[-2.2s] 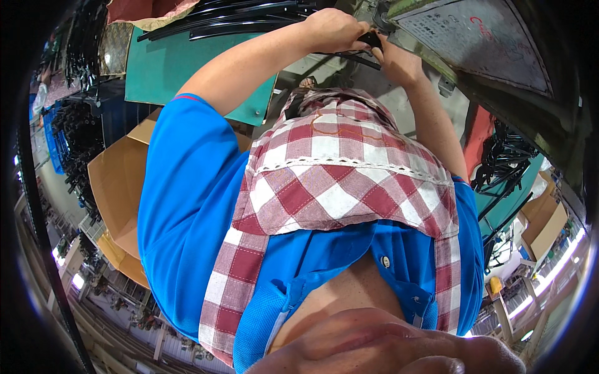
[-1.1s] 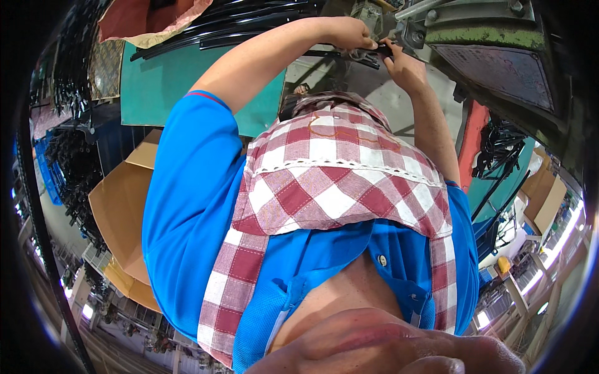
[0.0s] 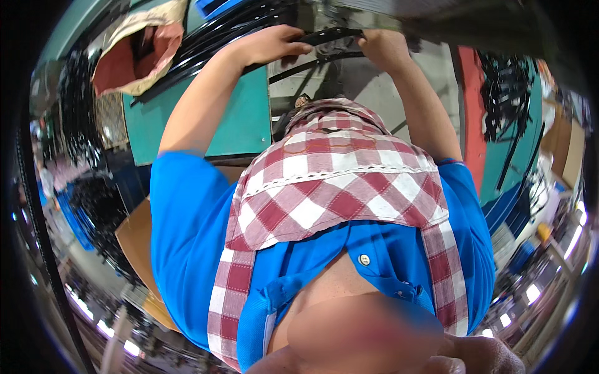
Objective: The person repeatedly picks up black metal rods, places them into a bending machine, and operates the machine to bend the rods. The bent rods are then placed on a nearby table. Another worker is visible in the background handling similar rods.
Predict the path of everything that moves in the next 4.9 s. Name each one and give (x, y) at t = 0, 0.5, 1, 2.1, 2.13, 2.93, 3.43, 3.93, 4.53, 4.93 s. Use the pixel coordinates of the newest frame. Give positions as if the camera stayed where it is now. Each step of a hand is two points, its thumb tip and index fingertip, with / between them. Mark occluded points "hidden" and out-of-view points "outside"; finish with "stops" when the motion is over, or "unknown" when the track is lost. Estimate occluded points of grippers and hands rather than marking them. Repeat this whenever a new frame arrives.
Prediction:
black H-shaped tube frame: (332, 36) (343, 94) (359, 134) (364, 122) (365, 121) (399, 123) (378, 140) (411, 107) (507, 61) (532, 16)
left hand: (312, 49)/(304, 49) (312, 115)/(312, 121) (322, 163)/(325, 147) (330, 150)/(328, 132) (330, 150)/(327, 133) (351, 132)/(350, 119) (336, 112)/(336, 109) (343, 93)/(352, 85) (332, 82)/(338, 76) (311, 81)/(316, 72)
right hand: (357, 44)/(358, 34) (365, 86)/(357, 76) (374, 125)/(370, 121) (379, 111)/(377, 109) (380, 111)/(377, 109) (413, 129)/(416, 121) (386, 169)/(396, 174) (413, 135)/(420, 144) (493, 80)/(493, 86) (520, 30)/(521, 38)

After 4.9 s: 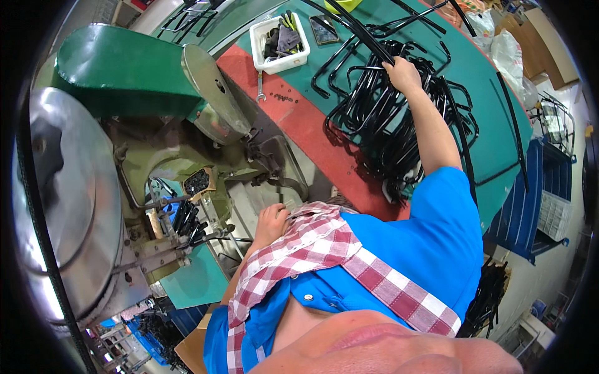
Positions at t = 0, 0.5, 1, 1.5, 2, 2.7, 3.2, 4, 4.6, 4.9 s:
black H-shaped tube frame: (373, 45) (352, 33) (339, 27) hidden hidden hidden hidden hidden hidden hidden
left hand: (288, 221)/(288, 213) (293, 228)/(292, 219) (288, 224)/(283, 216) (280, 210)/(276, 207) (292, 208)/(288, 205) (273, 136)/(273, 135) (272, 136)/(273, 133) (272, 127)/(270, 126) (263, 141)/(261, 137) (216, 151)/(215, 151)
right hand: (385, 63)/(394, 66) (362, 50)/(370, 48) (281, 123)/(282, 119) (261, 185)/(258, 177) (305, 170)/(296, 166) (333, 204)/(328, 196) (328, 204)/(325, 200) (323, 205)/(320, 201) (320, 210)/(318, 204) (316, 211)/(313, 205)

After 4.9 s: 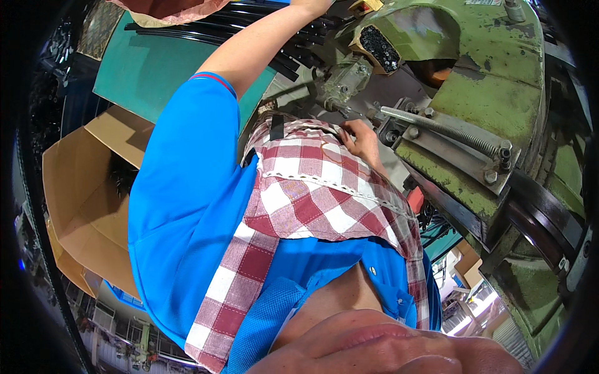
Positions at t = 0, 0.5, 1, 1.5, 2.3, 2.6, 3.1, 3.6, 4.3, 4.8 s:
left hand: outside (369, 44)/(369, 44) (369, 42)/(374, 38) (362, 94)/(365, 90) (372, 113)/(370, 101) (375, 111)/(372, 96) (300, 92)/(299, 86) (304, 113)/(305, 107) (265, 151)/(262, 146) (266, 150)/(263, 146)
right hand: (339, 130)/(341, 122) (344, 137)/(347, 130) (344, 135)/(345, 127) (343, 135)/(343, 128) (338, 129)/(338, 123) (338, 128)/(338, 121) (337, 130)/(338, 125) (333, 129)/(334, 126) (392, 138)/(399, 133) (433, 163)/(436, 161)

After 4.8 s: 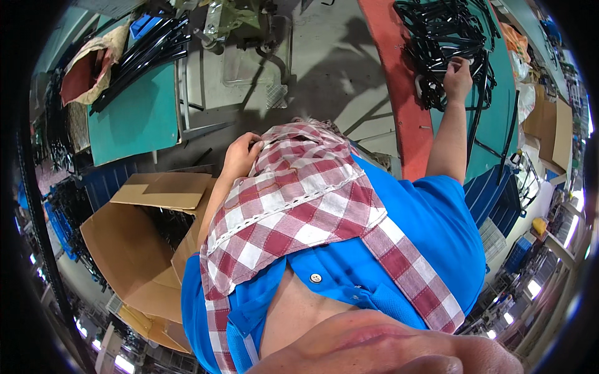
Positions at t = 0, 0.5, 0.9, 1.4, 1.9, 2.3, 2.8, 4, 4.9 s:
U-shaped black metal rod: hidden (499, 67) (519, 88) (504, 116) (428, 105) (303, 45) (290, 45) (315, 49) (289, 60)
long curved black tube: hidden hidden hidden hidden hidden hidden hidden (172, 68) (262, 84)
left hand: (261, 144)/(258, 141) (266, 134)/(262, 131) (269, 114)/(266, 109) (279, 100)/(276, 95) (292, 92)/(289, 85) (294, 49)/(292, 47) (279, 39)/(273, 39) (195, 58)/(194, 46) (248, 87)/(242, 81)
right hand: (450, 63)/(451, 59) (511, 84)/(507, 81) (529, 85)/(526, 84) (536, 90)/(538, 97) (445, 75)/(449, 64) (293, 51)/(300, 49) (274, 59)/(281, 40) (306, 53)/(314, 48) (339, 84)/(339, 68)

